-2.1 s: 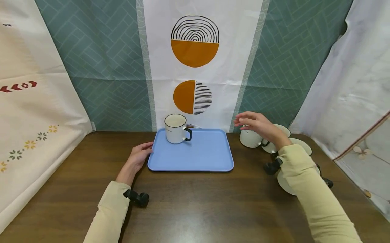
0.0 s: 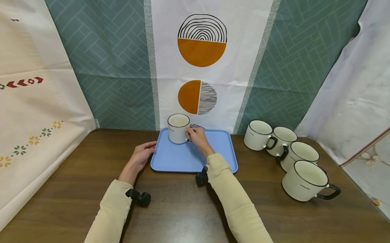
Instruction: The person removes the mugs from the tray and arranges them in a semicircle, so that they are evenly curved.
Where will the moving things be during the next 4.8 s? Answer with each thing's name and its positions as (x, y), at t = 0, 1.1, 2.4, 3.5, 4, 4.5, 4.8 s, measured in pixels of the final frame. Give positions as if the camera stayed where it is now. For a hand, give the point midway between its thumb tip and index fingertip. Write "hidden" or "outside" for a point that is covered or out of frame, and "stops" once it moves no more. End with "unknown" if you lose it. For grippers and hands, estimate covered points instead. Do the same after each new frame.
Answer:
white mug with black rim and handle: (179, 129) (191, 136) (233, 160) (264, 184) (278, 193) (284, 194) (285, 193)
right hand: (184, 131) (202, 132) (253, 160) (284, 193) (301, 205) (307, 205) (309, 204)

